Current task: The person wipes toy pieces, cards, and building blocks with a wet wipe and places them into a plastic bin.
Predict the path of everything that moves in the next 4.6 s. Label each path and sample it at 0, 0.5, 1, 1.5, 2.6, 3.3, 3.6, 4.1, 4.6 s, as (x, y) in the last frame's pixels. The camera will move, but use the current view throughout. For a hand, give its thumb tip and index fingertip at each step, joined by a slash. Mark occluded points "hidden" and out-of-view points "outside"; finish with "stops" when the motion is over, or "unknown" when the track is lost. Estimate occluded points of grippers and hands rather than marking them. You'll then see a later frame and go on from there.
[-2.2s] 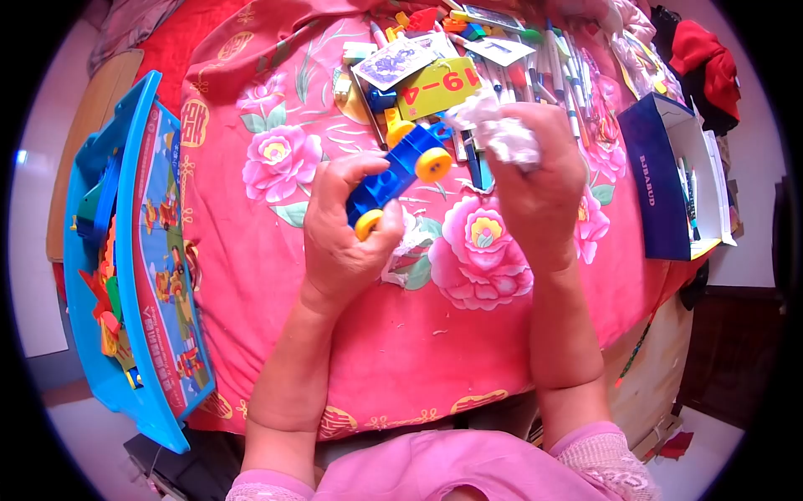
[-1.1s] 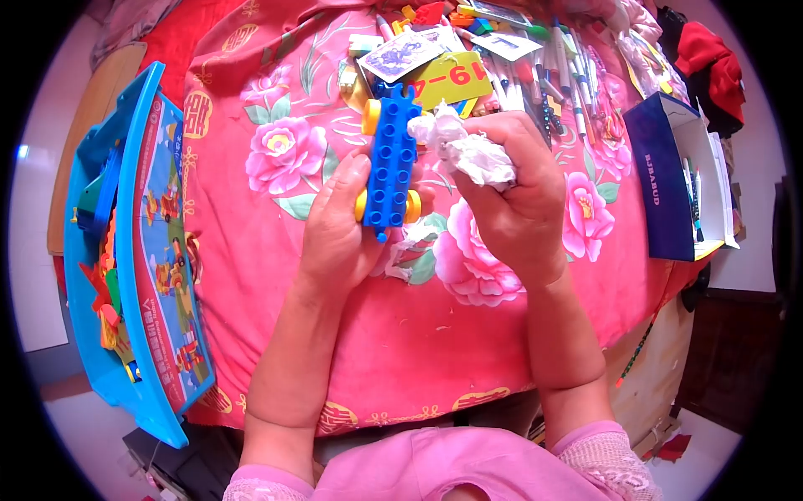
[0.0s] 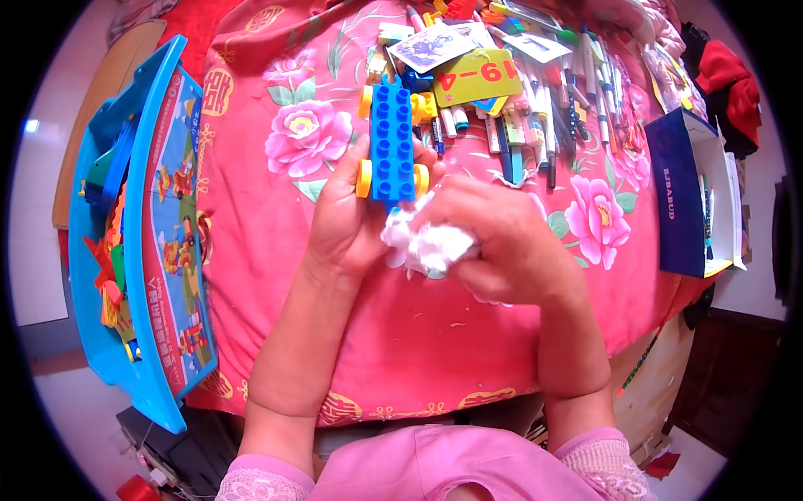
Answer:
blue toy car base with yellow wheels: (391, 142) (399, 155) (407, 149) (422, 151) (384, 140) (158, 166) (46, 245) (121, 315) (121, 315)
crumpled white wet wipe: (427, 240) (470, 190) (451, 198) (511, 139) (477, 256) (483, 223) (483, 221) (498, 225) (490, 227)
yellow subtraction card (19-4 / 16-3): (477, 78) (477, 78) (477, 78) (477, 78) (477, 78) (477, 78) (477, 78) (477, 78) (447, 73)
purple anime trading card with dark back: (432, 46) (432, 46) (432, 46) (432, 46) (432, 46) (432, 46) (432, 46) (432, 46) (416, 64)
left hand: (362, 135)/(410, 129) (372, 141)/(397, 132) (385, 149)/(397, 125) (367, 140)/(399, 112) (334, 125)/(381, 109) (149, 191)/(121, 150) (40, 261)/(26, 243) (444, 144)/(416, 62) (415, 84)/(423, 69)
right hand: (436, 244)/(422, 224) (463, 206)/(460, 169) (454, 211)/(440, 177) (489, 157)/(503, 124) (480, 273)/(466, 252) (490, 219)/(464, 206) (488, 218)/(462, 205) (507, 227)/(480, 218) (491, 225)/(469, 216)

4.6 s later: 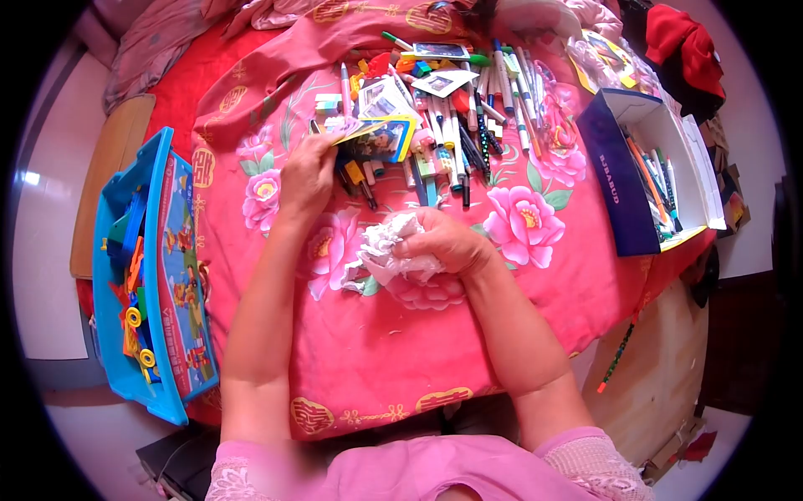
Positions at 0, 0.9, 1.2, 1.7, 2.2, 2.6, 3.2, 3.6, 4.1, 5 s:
crumpled white wet wipe: (394, 248) (382, 199) (339, 219) (331, 231) (369, 196) (332, 236) (371, 196) (395, 174) (399, 196) (315, 258)
yellow subtraction card (19-4 / 16-3): (359, 132) (327, 195) (321, 213) (335, 222) (325, 211) (336, 201) (346, 220) (345, 213) (344, 180) (335, 214)
purple anime trading card with dark back: (344, 127) (310, 174) (342, 166) (386, 170) (354, 164) (388, 188) (342, 190) (378, 155) (337, 192) (383, 194)
yellow and blue picture card numbered 3: (386, 139) (338, 170) stops
left hand: (333, 148)/(339, 134) (302, 208)/(312, 211) (308, 209)/(316, 200) (296, 206)/(332, 181) (285, 200)/(325, 181) (294, 210)/(341, 183) (293, 206)/(348, 194) (285, 204)/(341, 186) (263, 201)/(307, 177) (304, 214)/(337, 199)
right hand: (392, 246)/(377, 242) (378, 198)/(374, 189) (346, 227)/(333, 201) (341, 237)/(328, 216) (378, 201)/(368, 177) (339, 238)/(327, 212) (368, 199)/(363, 177) (386, 180)/(391, 163) (375, 195)/(385, 173) (326, 260)/(315, 239)

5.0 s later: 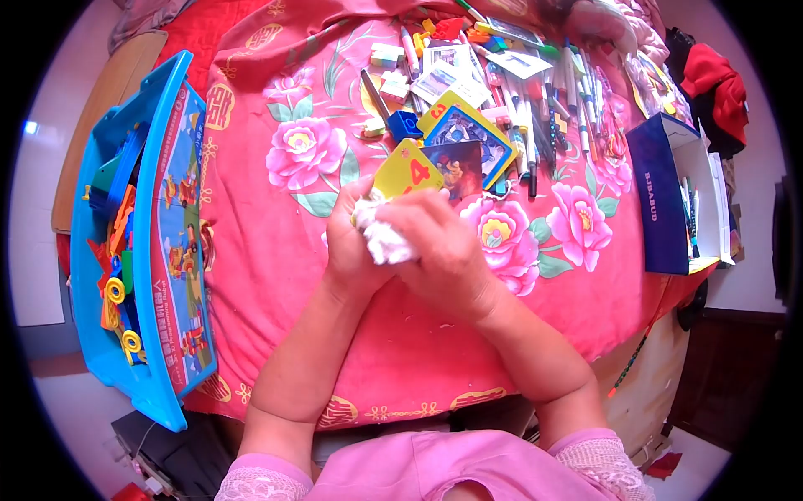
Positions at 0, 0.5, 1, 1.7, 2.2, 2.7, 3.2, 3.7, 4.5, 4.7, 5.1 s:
crumpled white wet wipe: (383, 233) (406, 209) (493, 160) (478, 171) (500, 170) (484, 168) (454, 170) (497, 151) (408, 209) (413, 204) (421, 202)
yellow subtraction card (19-4 / 16-3): (403, 182) (385, 189) (388, 197) (372, 187) (330, 171) (338, 187) stops
purple anime trading card with dark back: (452, 168) (449, 157) (445, 167) (428, 151) (442, 146) (404, 182) (419, 192) (425, 185) (394, 222) (402, 232) (403, 225)
left hand: (367, 176)/(414, 163) (350, 171)/(402, 148) (361, 180)/(410, 140) (345, 176)/(384, 142) (313, 157)/(336, 142) (368, 156)/(407, 132) (370, 174)/(421, 153) (375, 168)/(419, 152) (375, 166)/(420, 140) (381, 174)/(425, 148) (363, 174)/(428, 162)
right hand: (393, 236)/(389, 210) (413, 216)/(413, 192) (474, 167)/(484, 145) (464, 177)/(466, 157) (489, 167)/(481, 151) (471, 175)/(471, 158) (446, 174)/(452, 157) (478, 152)/(485, 142) (415, 208)/(414, 191) (422, 201)/(418, 180) (432, 201)/(428, 178)

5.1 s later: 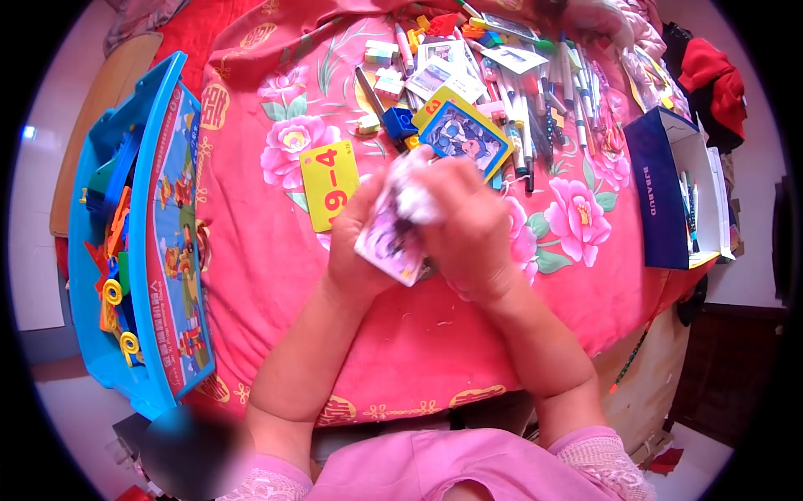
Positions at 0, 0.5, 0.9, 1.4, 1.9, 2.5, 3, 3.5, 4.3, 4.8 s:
crumpled white wet wipe: (415, 198) (478, 163) (423, 207) (423, 194) (510, 169) (440, 234) (373, 257) (395, 232) (414, 264) (439, 200)
yellow subtraction card (19-4 / 16-3): (331, 185) (331, 185) (331, 185) (351, 146) (449, 188) (387, 197) stops
purple anime trading card with dark back: (398, 222) (378, 215) (344, 199) (351, 184) (363, 197) (358, 220) (352, 224) (400, 267) (385, 232) (357, 207)
left hand: (357, 171)/(423, 158) (352, 151)/(385, 131) (304, 145)/(286, 126) (325, 165)/(321, 146) (333, 171)/(351, 153) (335, 190)/(332, 147) (301, 172)/(361, 142) (367, 192)/(423, 175) (341, 183)/(382, 177) (334, 189)/(356, 150)
right hand: (426, 197)/(422, 173) (468, 172)/(473, 145) (421, 215)/(419, 191) (412, 205)/(418, 184) (490, 153)/(479, 157) (424, 226)/(430, 202) (378, 265)/(366, 245) (389, 238)/(399, 213) (389, 280)/(407, 236) (407, 214)/(413, 198)

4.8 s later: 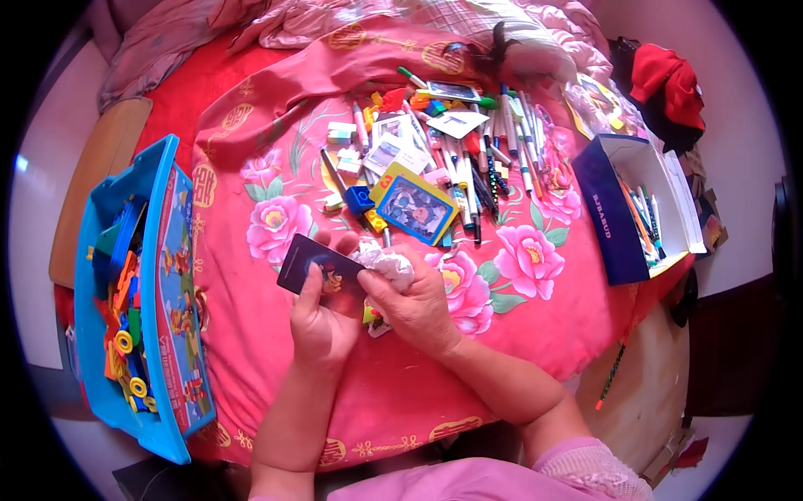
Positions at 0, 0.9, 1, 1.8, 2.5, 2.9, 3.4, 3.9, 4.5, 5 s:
crumpled white wet wipe: (386, 264) (394, 250) (391, 255) (374, 269) (375, 268) (408, 237) (399, 237) (347, 295) (382, 253) (402, 251)
yellow subtraction card (19-4 / 16-3): (371, 313) (371, 313) (371, 313) (371, 313) (371, 313) (353, 266) (332, 263) (340, 269) (365, 286) (347, 286)
purple anime trading card with dark back: (322, 276) (347, 282) (327, 276) (110, 243) hidden hidden hidden hidden hidden hidden
left hand: (305, 263)/(320, 230) (299, 259)/(359, 243) (281, 254)/(344, 238) (118, 224)/(129, 201) (108, 212)/(125, 185) (345, 266)/(320, 239) (313, 255)/(323, 233) (318, 254)/(350, 238) (337, 263)/(367, 244) (337, 270)/(341, 244)
right hand: (362, 278)/(367, 265) (381, 258)/(388, 246) (379, 256)/(388, 247) (364, 273)/(371, 264) (367, 270)/(376, 264) (396, 239)/(404, 235) (388, 239)/(400, 218) (354, 294)/(346, 277) (386, 256)/(385, 240) (383, 254)/(390, 239)

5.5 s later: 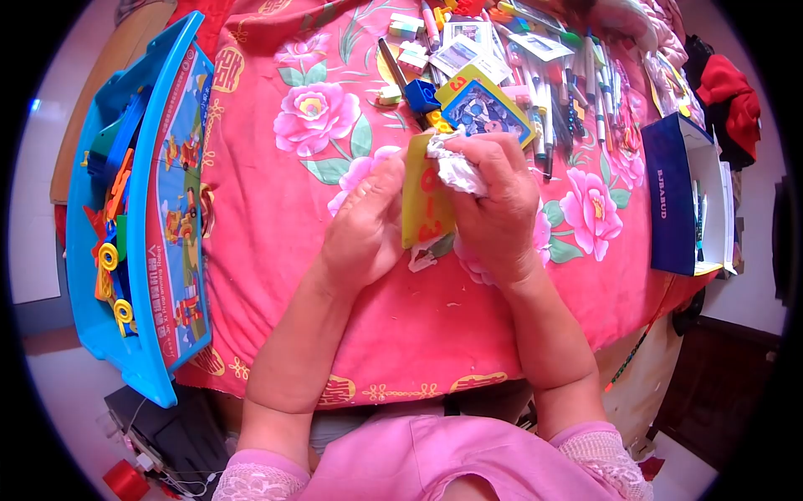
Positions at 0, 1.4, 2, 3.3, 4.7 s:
crumpled white wet wipe: (457, 167) (426, 183) (460, 160) (403, 186) (466, 147)
yellow subtraction card (19-4 / 16-3): (427, 192) (410, 198) (393, 177) (140, 94) hidden
small pale yellow-green block: (390, 94) (390, 94) (390, 94) hidden (410, 173)
left hand: (393, 162)/(431, 138) (372, 156)/(430, 149) (382, 156)/(382, 130) (396, 79)/(390, 51) (410, 190)/(412, 161)
right hand: (449, 169)/(454, 145) (431, 183)/(433, 164) (445, 163)/(454, 145) (405, 195)/(410, 175) (450, 158)/(460, 142)

